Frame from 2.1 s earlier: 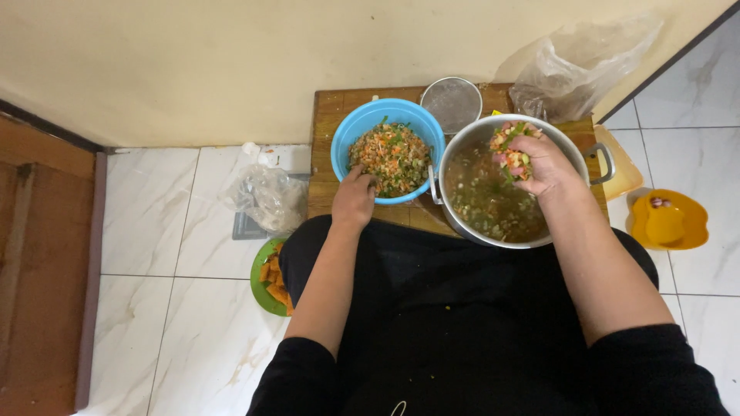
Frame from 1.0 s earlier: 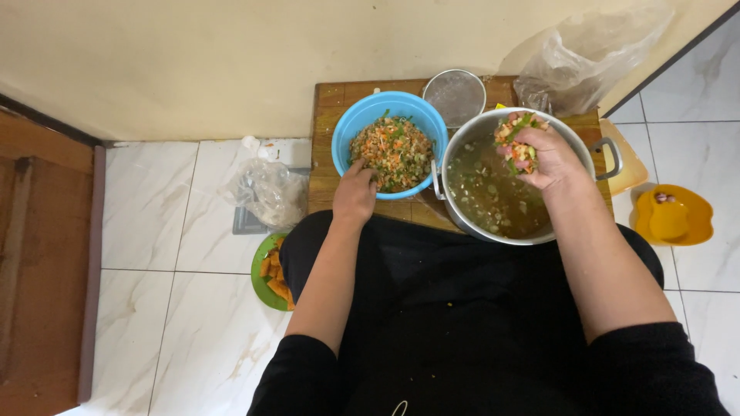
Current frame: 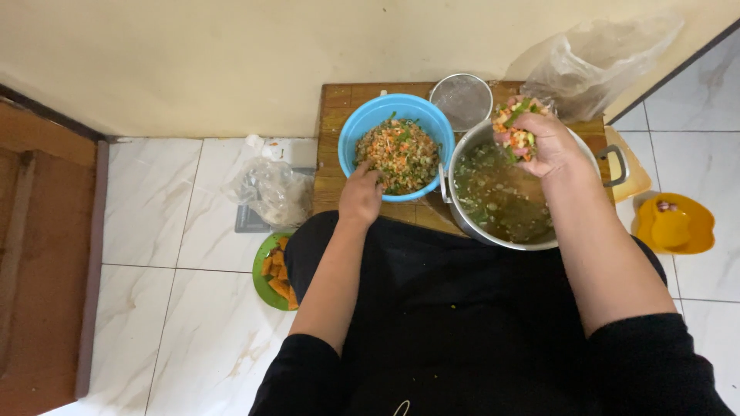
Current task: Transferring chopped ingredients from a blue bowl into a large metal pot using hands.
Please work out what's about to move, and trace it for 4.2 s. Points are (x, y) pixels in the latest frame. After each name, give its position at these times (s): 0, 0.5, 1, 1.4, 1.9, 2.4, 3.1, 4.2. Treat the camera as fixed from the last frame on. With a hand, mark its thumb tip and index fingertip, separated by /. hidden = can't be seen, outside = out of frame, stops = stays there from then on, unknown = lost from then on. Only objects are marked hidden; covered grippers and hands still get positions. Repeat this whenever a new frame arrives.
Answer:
handful of chopped vegetables: (518, 126) (434, 111) (404, 107) hidden hidden hidden hidden hidden
right hand: (514, 123)/(514, 101) (428, 110)/(426, 93) (405, 123)/(395, 101) (395, 129)/(390, 117) (397, 138)/(383, 137) (418, 116)/(402, 112) (491, 162)/(505, 148) (454, 206)/(468, 205)

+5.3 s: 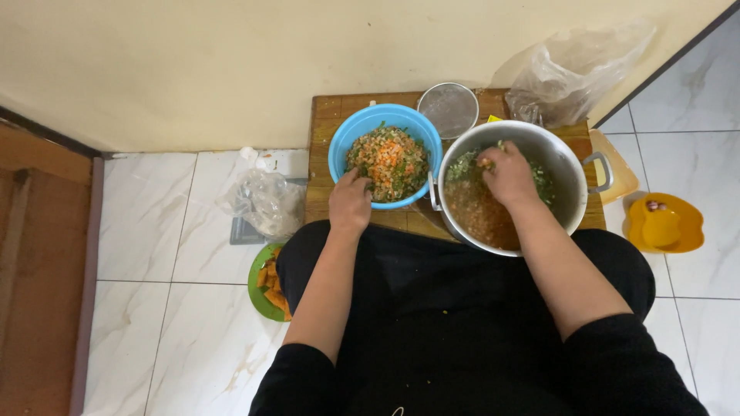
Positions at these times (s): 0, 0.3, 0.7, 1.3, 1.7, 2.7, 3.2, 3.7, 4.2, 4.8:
handful of chopped vegetables: hidden hidden hidden hidden (496, 234) (496, 182) (502, 178) (503, 172) stops
left hand: (368, 192)/(368, 183) (367, 192)/(368, 182) (367, 192)/(366, 182) (367, 193)/(367, 183) (367, 193)/(367, 183) (369, 192)/(369, 182) (370, 193)/(370, 182) (341, 200)/(340, 180) (329, 206)/(323, 193) (329, 204)/(323, 191)
right hand: (485, 175)/(479, 160) (506, 180)/(499, 168) (484, 201)/(497, 199) (473, 220)/(466, 227) (472, 223)/(479, 226) (493, 171)/(482, 165) (498, 169)/(490, 164) (497, 162)/(488, 158) stops

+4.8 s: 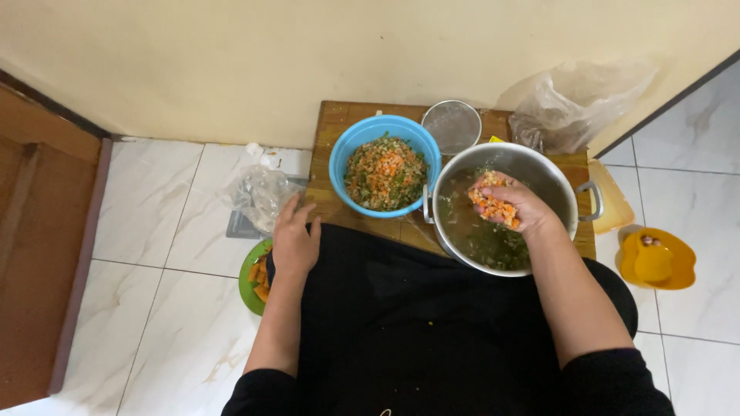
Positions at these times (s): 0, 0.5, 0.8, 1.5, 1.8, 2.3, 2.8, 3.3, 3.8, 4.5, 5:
handful of chopped vegetables: (495, 199) (504, 189) (503, 193) (504, 188) (508, 179) (459, 138) (398, 138) hidden hidden hidden hidden
left hand: (317, 217)/(312, 204) (317, 217)/(312, 204) (317, 219)/(313, 205) (317, 220)/(313, 207) (320, 216)/(313, 198) (337, 202)/(332, 182) (339, 206)/(336, 192) stops
right hand: (488, 189)/(482, 184) (502, 174)/(499, 169) (504, 175)/(501, 172) (507, 172)/(503, 171) (513, 159)/(508, 159) (458, 115)/(459, 118) (390, 154)/(399, 125) (381, 158)/(384, 140) (380, 153)/(377, 151) (469, 169)/(471, 172) (472, 205)/(484, 183)

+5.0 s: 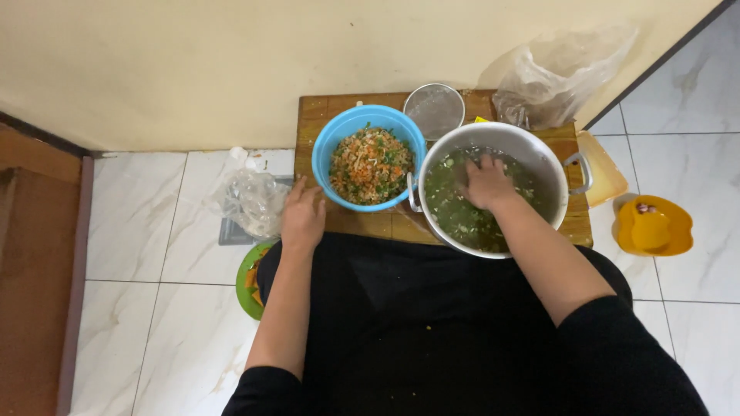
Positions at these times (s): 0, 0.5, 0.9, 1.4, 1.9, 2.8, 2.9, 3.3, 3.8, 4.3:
handful of chopped vegetables: hidden hidden hidden (472, 228) (469, 200) (496, 154) stops
right hand: (461, 187)/(471, 162) (447, 198)/(457, 180) (438, 219)/(458, 215) (448, 223)/(451, 211) (454, 194)/(450, 186) (494, 132)/(487, 131) (496, 126)/(488, 125) (491, 135)/(481, 135) stops

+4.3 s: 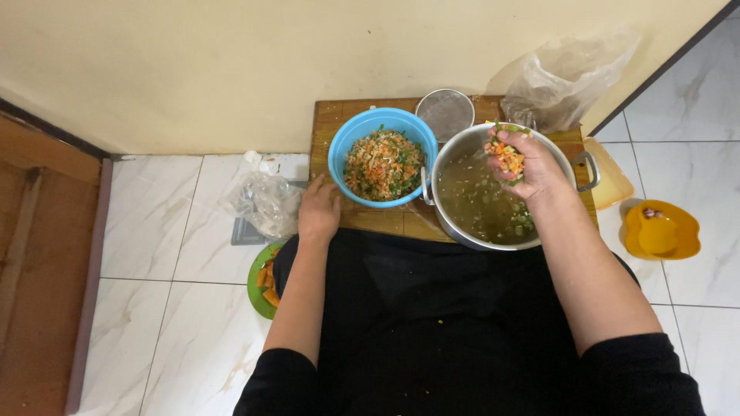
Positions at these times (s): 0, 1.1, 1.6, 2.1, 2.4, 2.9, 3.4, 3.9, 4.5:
handful of chopped vegetables: (505, 155) (400, 127) hidden hidden hidden hidden hidden hidden hidden
right hand: (504, 134)/(495, 133) (396, 123)/(400, 113) (384, 146)/(377, 139) (360, 143)/(379, 145) (378, 137)/(380, 138) (370, 144)/(362, 140) (486, 143)/(498, 157) (470, 183)/(485, 166) (496, 197)/(504, 199)

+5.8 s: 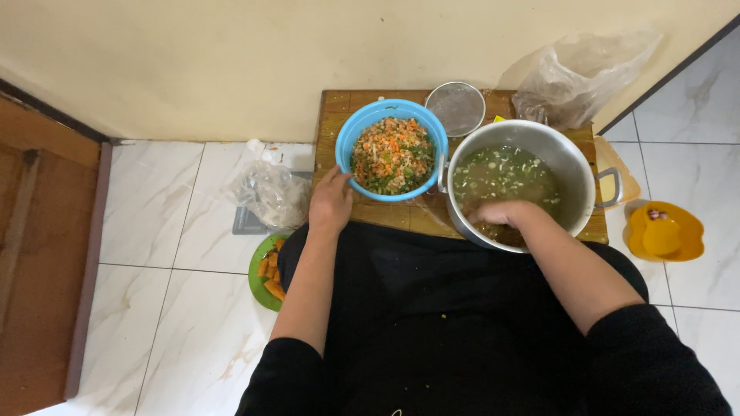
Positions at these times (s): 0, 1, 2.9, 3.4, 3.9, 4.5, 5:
handful of chopped vegetables: hidden (508, 174) (524, 147) (448, 119) (399, 118) hidden hidden
right hand: (470, 215)/(472, 217) (505, 148)/(497, 159) (519, 114)/(511, 128) (446, 90)/(442, 104) (397, 133)/(395, 120) (398, 155)/(385, 144) (436, 104)/(431, 104)

